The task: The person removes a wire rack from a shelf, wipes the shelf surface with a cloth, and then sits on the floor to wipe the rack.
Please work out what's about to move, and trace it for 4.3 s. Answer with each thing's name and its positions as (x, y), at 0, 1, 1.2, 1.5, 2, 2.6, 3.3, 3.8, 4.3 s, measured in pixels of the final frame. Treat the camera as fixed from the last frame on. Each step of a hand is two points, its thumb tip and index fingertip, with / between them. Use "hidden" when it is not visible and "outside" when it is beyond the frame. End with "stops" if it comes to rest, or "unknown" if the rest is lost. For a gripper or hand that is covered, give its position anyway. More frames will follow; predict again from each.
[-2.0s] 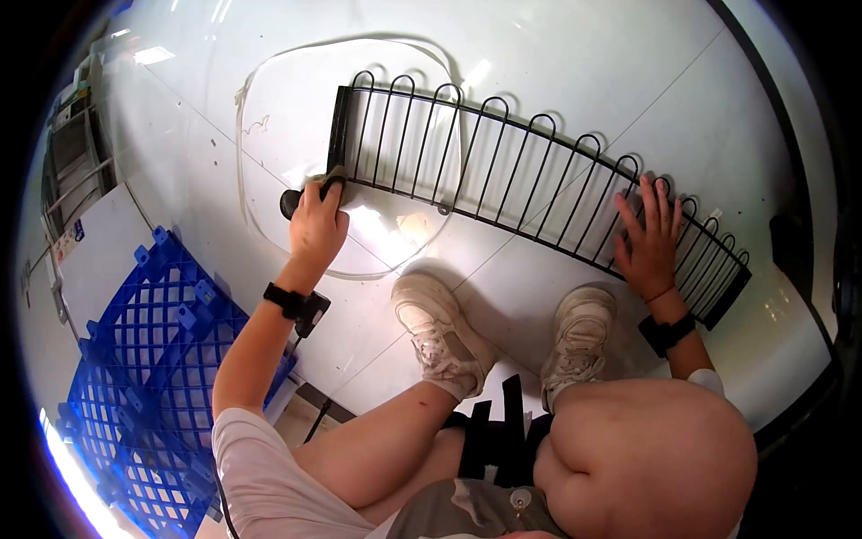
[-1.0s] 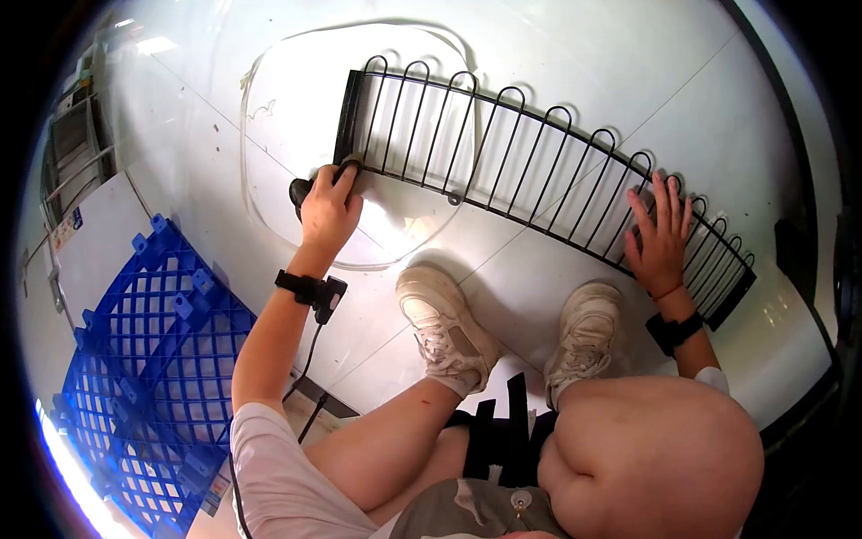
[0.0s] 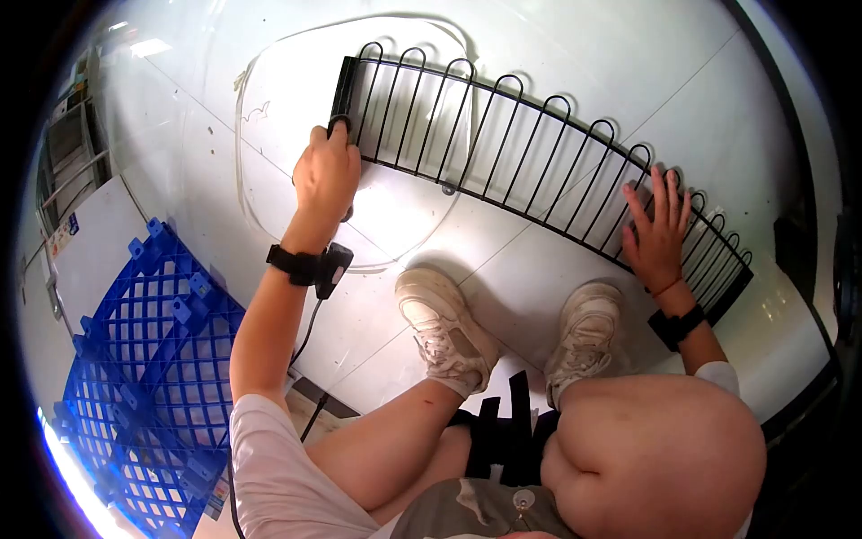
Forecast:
olive green cleaning cloth: (342, 132) (350, 161) (353, 170) (350, 181) (348, 196) (353, 191) (356, 198) stops
left hand: (352, 142)/(347, 124) (354, 129)/(352, 109) (353, 123)/(352, 103) (353, 122)/(348, 105) (348, 147)/(341, 142) (347, 185)/(340, 164) (352, 174)/(349, 149) (356, 167)/(351, 154) (358, 168)/(352, 153)

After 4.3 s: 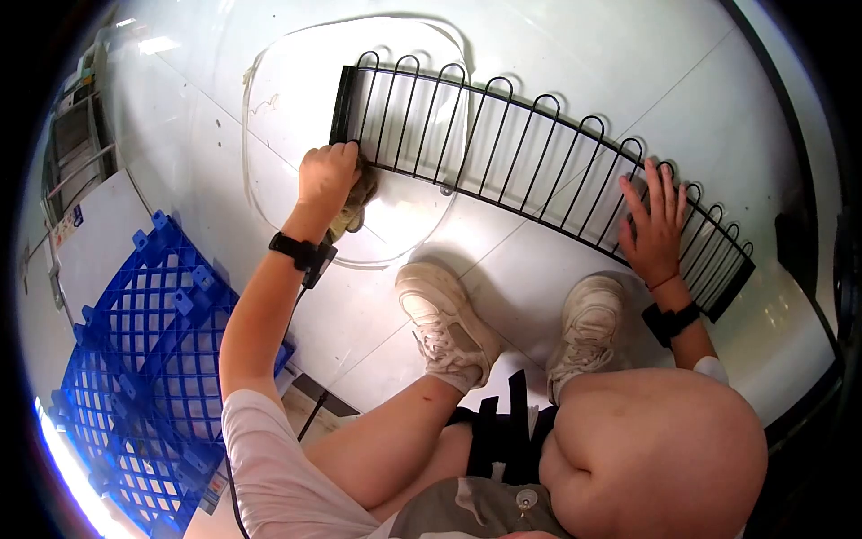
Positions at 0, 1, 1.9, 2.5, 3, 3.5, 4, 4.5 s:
olive green cleaning cloth: (358, 197) (361, 194) (366, 195) (370, 184) (373, 186) (357, 199) (368, 196) (381, 183)
left hand: (359, 168)/(354, 153) (371, 162)/(364, 157) (382, 172)/(372, 162) (361, 183)/(367, 162) (365, 176)/(365, 170) (363, 192)/(349, 181) (377, 195)/(376, 172) (373, 174)/(383, 162)

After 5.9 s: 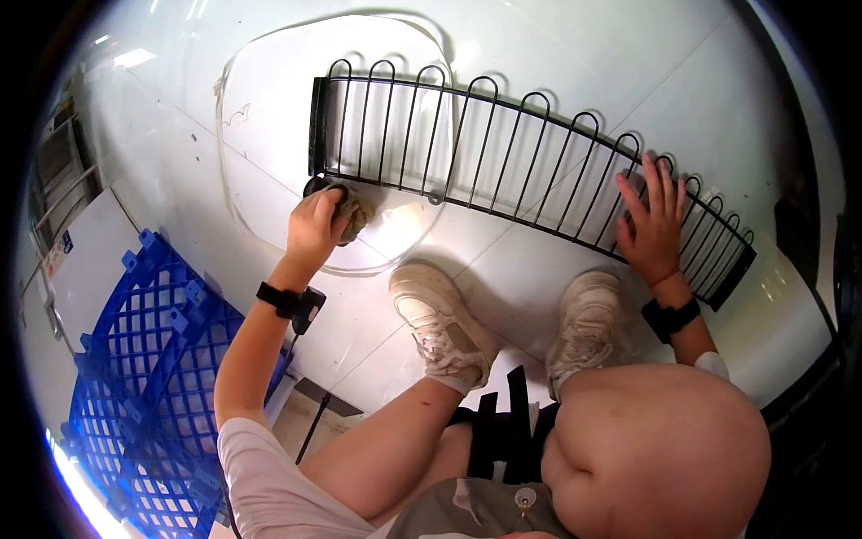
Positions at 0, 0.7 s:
olive green cleaning cloth: (345, 210) (372, 207)
left hand: (355, 204)/(349, 191) (386, 186)/(383, 171)

